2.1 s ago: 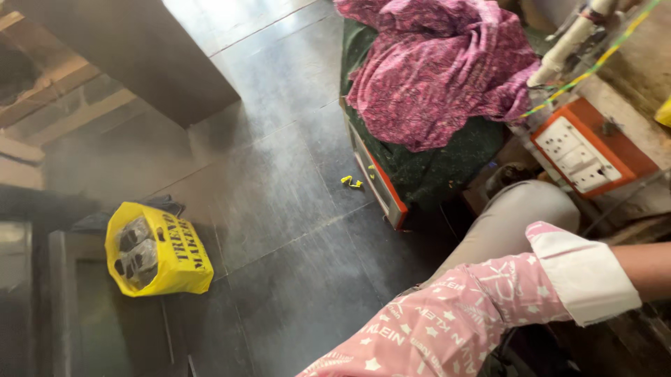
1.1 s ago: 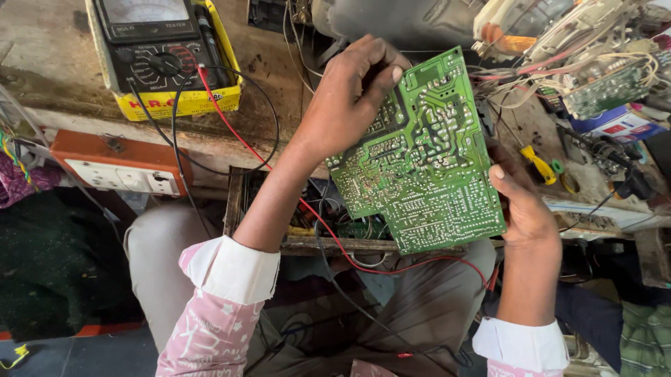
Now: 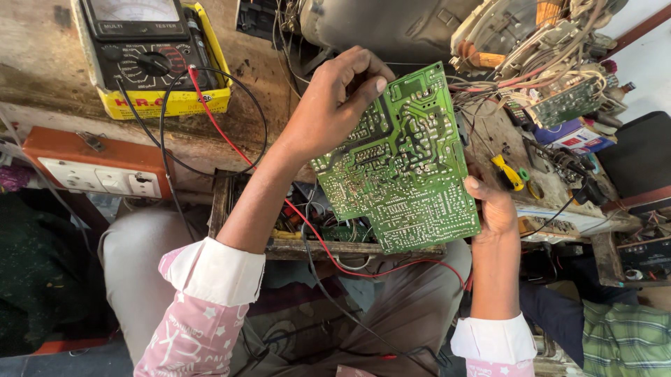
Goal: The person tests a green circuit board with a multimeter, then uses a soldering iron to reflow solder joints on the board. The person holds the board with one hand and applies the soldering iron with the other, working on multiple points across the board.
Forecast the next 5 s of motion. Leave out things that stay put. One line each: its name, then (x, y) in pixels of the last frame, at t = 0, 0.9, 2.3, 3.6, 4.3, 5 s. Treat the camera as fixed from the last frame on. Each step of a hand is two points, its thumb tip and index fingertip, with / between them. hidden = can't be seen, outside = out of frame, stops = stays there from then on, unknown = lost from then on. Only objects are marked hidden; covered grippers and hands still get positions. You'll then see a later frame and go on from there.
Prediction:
left hand: (381, 82)/(382, 80) (384, 82)/(384, 83) (383, 82)/(383, 84) (380, 80)/(381, 83) (354, 80)/(343, 75) (315, 96)/(301, 106)
right hand: (469, 184)/(450, 146) (472, 184)/(450, 147) (472, 184)/(452, 151) (466, 179)/(446, 160) (521, 199)/(511, 188) (471, 176)/(480, 173)

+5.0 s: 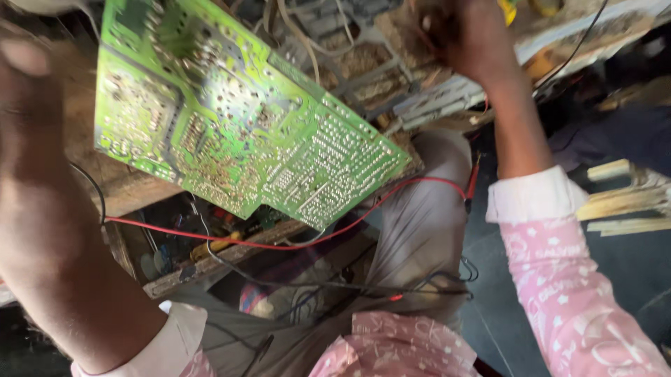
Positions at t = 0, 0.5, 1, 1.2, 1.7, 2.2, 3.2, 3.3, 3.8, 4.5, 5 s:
red multimeter probe: (472, 183) (473, 185) (588, 209) (649, 157) (568, 54) (535, 30) (463, 231) (446, 239) (372, 284) (286, 312) (278, 309)
round yellow flux tin: outside outside outside outside outside outside (388, 200) (371, 196) (273, 206) (253, 225) (254, 225)
right hand: (436, 26)/(448, 13) (483, 192)/(478, 164) (562, 162)/(572, 152) (622, 118)/(623, 103) (536, 41)/(551, 14) (530, 26)/(535, 5) (412, 217)/(429, 192) (394, 220)/(407, 194) (361, 228)/(370, 197) (295, 235)/(293, 222) (296, 230)/(289, 218)

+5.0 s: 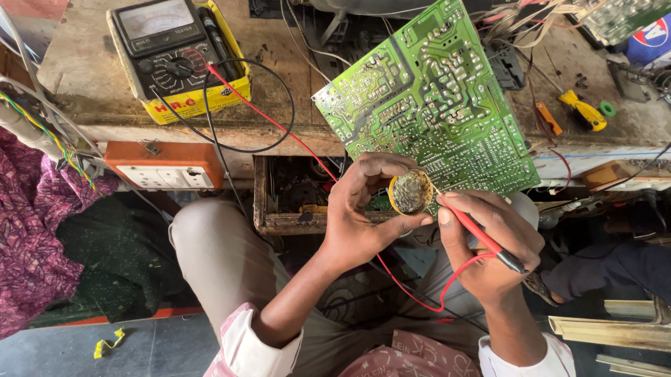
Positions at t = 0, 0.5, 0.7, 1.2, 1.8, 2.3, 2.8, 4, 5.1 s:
red multimeter probe: (477, 232) (502, 216) (545, 173) (534, 118) (514, 108) (524, 106) (526, 107) (515, 117) (514, 116)
round yellow flux tin: (410, 193) (408, 192) (400, 187) stops
left hand: (428, 224)/(406, 175) (424, 221)/(400, 173) (420, 214)/(396, 170) (420, 211)/(394, 169) (419, 214)/(395, 170) (419, 213)/(394, 169) (418, 213)/(393, 170) (419, 215)/(397, 170) (416, 214)/(391, 171)
right hand: (447, 205)/(454, 192) (472, 201)/(489, 189) (515, 165)/(533, 154) (523, 128)/(540, 114) (499, 121)/(515, 107) (508, 118)/(525, 104) (513, 116)/(531, 102) (496, 126)/(513, 115) (495, 128)/(511, 116)

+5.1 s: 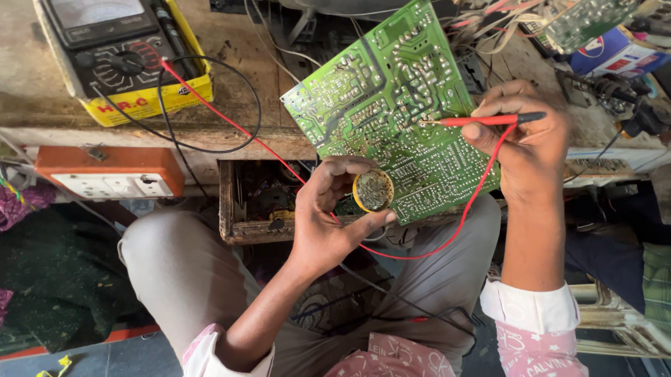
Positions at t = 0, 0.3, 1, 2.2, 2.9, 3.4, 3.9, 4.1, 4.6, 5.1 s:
red multimeter probe: (485, 120) (508, 115) (561, 133) (494, 266) stops
round yellow flux tin: (373, 190) (372, 189) (353, 183) (255, 60) (246, 70) (239, 77) stops
orange-handled blade cutter: hidden hidden hidden hidden (498, 202) (434, 163) (401, 167) (365, 185) (404, 173) (377, 190)
left hand: (392, 217)/(367, 175) (389, 217)/(364, 175) (367, 205)/(336, 162) (257, 74)/(244, 39) (302, 74)/(302, 64) (306, 83)/(305, 75) stops
right hand: (465, 131)/(479, 120) (478, 124)/(494, 116) (528, 138)/(544, 125) (473, 100)/(471, 100) (486, 177)/(493, 176) (429, 146)/(437, 142) (409, 143)/(415, 143) (376, 157)/(379, 153) (417, 148)/(426, 132) (380, 155)/(381, 145)

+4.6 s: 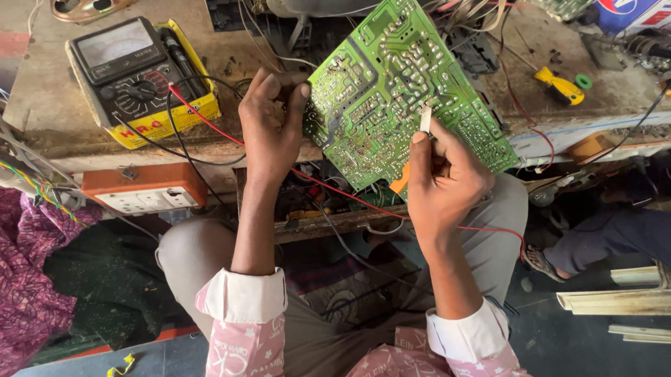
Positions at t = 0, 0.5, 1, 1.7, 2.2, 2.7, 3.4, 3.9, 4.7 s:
green circuit board: (404, 99) (404, 107) (403, 105) (405, 103) (407, 103) (411, 101) (409, 99) (399, 105) (388, 108)
orange-handled blade cutter: (411, 162) (384, 182) (414, 159) (414, 166) (417, 154) (391, 165) (398, 154) (522, 99) (488, 95)
right hand: (422, 135)/(429, 119) (383, 146)/(383, 137) (422, 133)/(427, 119) (417, 140)/(420, 124) (423, 132)/(429, 112) (394, 147)/(396, 123) (400, 140)/(401, 119) (468, 99)/(464, 95) (437, 112)/(432, 105)

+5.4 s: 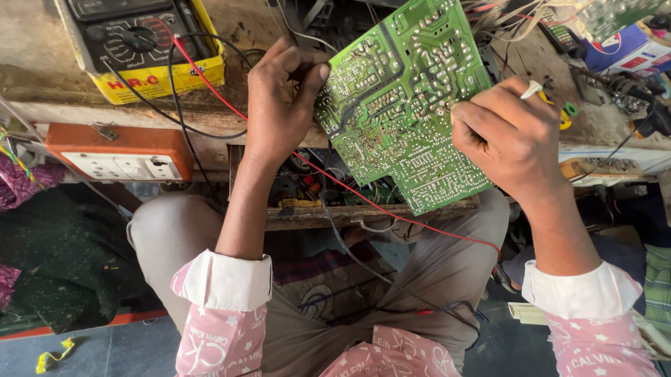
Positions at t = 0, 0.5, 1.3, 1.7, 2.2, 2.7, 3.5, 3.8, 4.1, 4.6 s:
green circuit board: (412, 107) (411, 106) (410, 109) (412, 107) (415, 102) (421, 101) stops
orange-handled blade cutter: (519, 102) (521, 104) (520, 96) (512, 121) (437, 165) (418, 173) (408, 164) (399, 158) (414, 157) (408, 154)
right hand: (464, 108)/(461, 111) (469, 106)/(463, 104) (468, 105)/(465, 105) (499, 98)/(497, 98) (464, 115)/(469, 108) (449, 122)/(455, 111) (427, 127)/(434, 119) (428, 118)/(435, 107) (444, 117)/(452, 110) (437, 115)/(448, 103)

